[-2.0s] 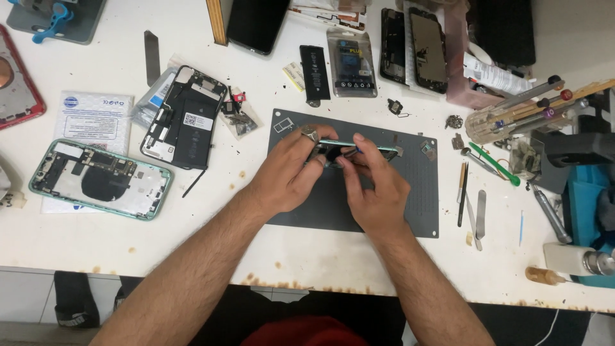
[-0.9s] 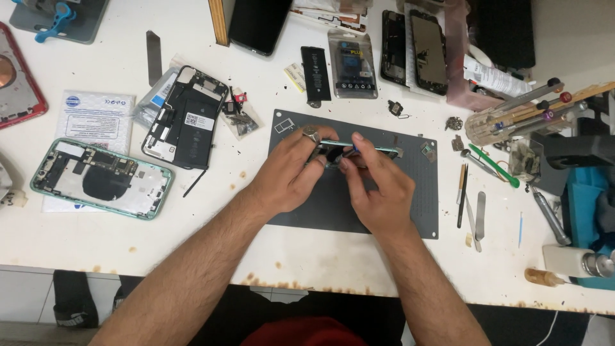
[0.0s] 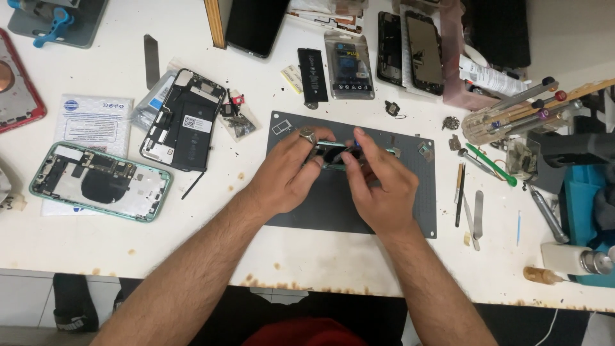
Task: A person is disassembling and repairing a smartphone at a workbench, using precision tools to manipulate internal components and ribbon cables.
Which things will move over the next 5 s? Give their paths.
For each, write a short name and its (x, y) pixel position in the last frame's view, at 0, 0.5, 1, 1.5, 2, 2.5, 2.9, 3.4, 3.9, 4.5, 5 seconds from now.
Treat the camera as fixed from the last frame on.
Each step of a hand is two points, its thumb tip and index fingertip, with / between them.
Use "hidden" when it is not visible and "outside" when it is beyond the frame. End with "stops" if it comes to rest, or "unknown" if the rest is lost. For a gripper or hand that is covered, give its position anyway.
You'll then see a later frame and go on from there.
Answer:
blue-capped precision screwdriver: (353, 149) (350, 149) (352, 147) (352, 148) (403, 150) (419, 165) (403, 172) (391, 172) stops
left hand: (318, 153)/(335, 137) (316, 151)/(335, 137) (316, 152)/(335, 136) (318, 152)/(335, 136) (316, 154)/(335, 137) (309, 157)/(335, 136) (307, 156)/(331, 129) (313, 159)/(323, 124) (311, 171)/(304, 167) (317, 174)/(306, 184) (317, 145)/(321, 149)
right hand: (349, 157)/(357, 130) (347, 154)/(351, 133) (346, 153)/(353, 132) (347, 152)/(349, 131) (408, 151)/(434, 129) (407, 167)/(411, 143) (381, 170)/(384, 140) (365, 188)/(382, 133) stops

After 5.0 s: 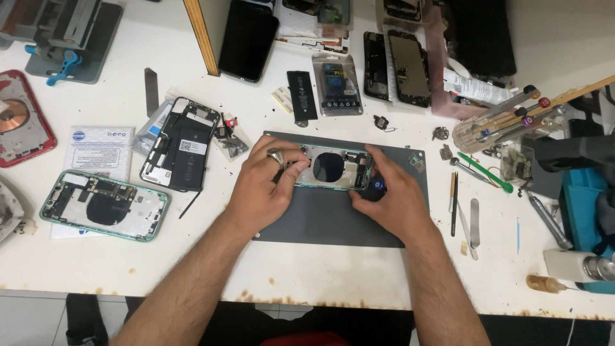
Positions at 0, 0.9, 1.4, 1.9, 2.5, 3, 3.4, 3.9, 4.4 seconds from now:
left hand: (303, 161)/(308, 164) (309, 186)/(305, 194) (321, 184)/(306, 198) (316, 199)/(308, 201) (311, 191)/(304, 199) (311, 176)/(294, 196) (307, 188)/(299, 203) (312, 195)/(296, 206) (84, 237)/(102, 172)

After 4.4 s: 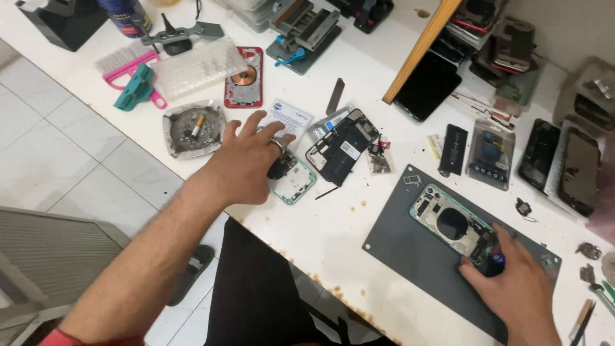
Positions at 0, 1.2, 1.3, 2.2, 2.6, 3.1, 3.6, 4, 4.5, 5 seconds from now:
green phone housing without logic board: (454, 225) (475, 238) (475, 238) (475, 238) (475, 238) (475, 238) (475, 238) (475, 238) hidden hidden
green phone housing with logic board: (279, 168) (374, 206) (420, 224) (500, 234) (500, 238) (506, 243) (511, 247) (506, 246) (502, 244) (500, 245)
blue-capped precision screwdriver: (497, 260) (541, 286) (557, 294) (583, 292) (585, 296) (597, 308) (596, 321) (592, 320) (596, 310) (596, 310)
left hand: (255, 180)/(287, 140) (350, 225)/(364, 186) (395, 240)/(406, 209) (450, 180)/(461, 184) (466, 202)/(474, 201) (447, 203)/(456, 199) (445, 206)/(456, 200) (442, 206)/(451, 201) (444, 202)/(451, 203) (446, 204)/(452, 207)
right hand: (462, 260)/(496, 224) (503, 256)/(524, 238) (526, 263)/(523, 242) (565, 258)/(541, 264) (569, 263)/(544, 259) (593, 276)/(559, 251) (595, 292)/(565, 264) (591, 292)/(562, 263) (580, 275)/(559, 257) (581, 274)/(560, 256)

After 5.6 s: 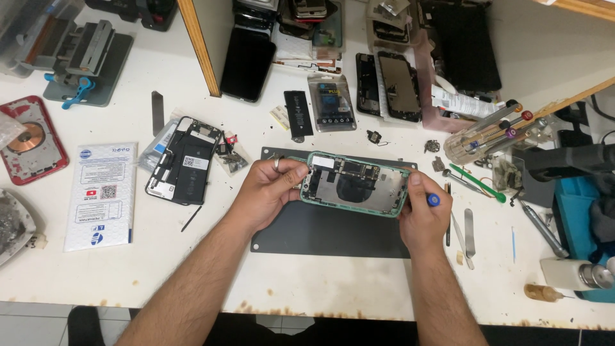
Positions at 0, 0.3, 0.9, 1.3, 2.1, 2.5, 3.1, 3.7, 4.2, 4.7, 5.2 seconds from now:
green phone housing without logic board: hidden (322, 184) (321, 186) (308, 145) (318, 116) stops
green phone housing with logic board: (356, 185) (409, 161) (414, 153) (418, 153) (412, 154) (407, 158) (342, 201) (334, 208) (332, 210) stops
blue-capped precision screwdriver: (432, 200) (475, 192) (476, 192) (480, 193) (476, 190) (474, 191) (409, 191) (399, 194) (395, 196) stops
left hand: (300, 170)/(307, 171) (299, 177)/(304, 149) (316, 209)/(316, 180) (301, 173)/(298, 141) (317, 139)/(310, 110) (313, 136)/(306, 101) (291, 247)/(287, 169) (294, 236)/(292, 176) stops
right hand: (412, 177)/(398, 172) (465, 162)/(449, 162) (470, 163)/(451, 168) (473, 164)/(453, 170) (468, 161)/(452, 171) (462, 162)/(444, 169) (387, 183)/(375, 188) (379, 191)/(366, 195) (375, 196)/(366, 192) stops

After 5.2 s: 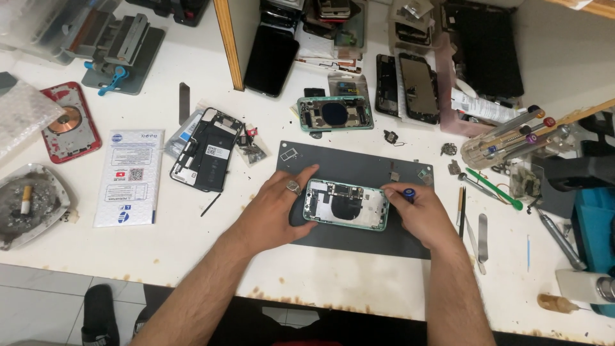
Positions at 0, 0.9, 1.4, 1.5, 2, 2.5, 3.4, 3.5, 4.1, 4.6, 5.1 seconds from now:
blue-capped precision screwdriver: (408, 194) (406, 195) (413, 192) (425, 189) (490, 206) (487, 211) (480, 221) stops
gray metal precision screwdriver: (479, 187) (479, 187) (479, 187) (479, 187) (479, 187) (478, 186) (488, 174) (466, 174) (380, 169) (414, 172) (416, 172)
left hand: (313, 227)/(314, 168) (308, 228)/(310, 183) (311, 234)/(308, 186) (312, 234)/(309, 185) (317, 231)/(308, 179) (321, 229)/(308, 180) (321, 231)/(310, 179) (319, 231)/(310, 180) (318, 231)/(310, 185) (316, 231)/(315, 183) (315, 231)/(317, 184)
right hand: (390, 194)/(382, 192) (387, 194)/(382, 190) (392, 193)/(392, 187) (409, 193)/(410, 180) (480, 208)/(479, 195) (484, 186)/(478, 175) (475, 178)/(497, 162) (446, 179)/(471, 160) (364, 180)/(392, 149) (394, 176)/(439, 155) (399, 178)/(445, 157)

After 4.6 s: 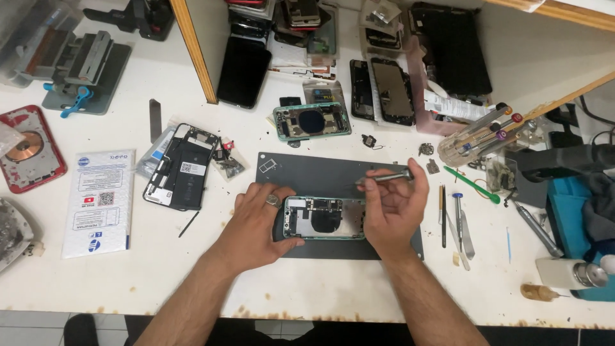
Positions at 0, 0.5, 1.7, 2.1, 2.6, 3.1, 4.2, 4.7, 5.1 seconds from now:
gray metal precision screwdriver: (387, 178) (390, 178) (331, 183) (324, 185) (315, 187) (319, 186) (323, 184) (344, 170) (329, 135)
right hand: (371, 183)/(412, 158) (375, 184)/(417, 161) (326, 193)/(342, 164) (322, 194)/(334, 166) (316, 194)/(320, 169) (322, 194)/(327, 167) (318, 201)/(334, 163) (332, 183)/(374, 141) (326, 143)/(322, 132)

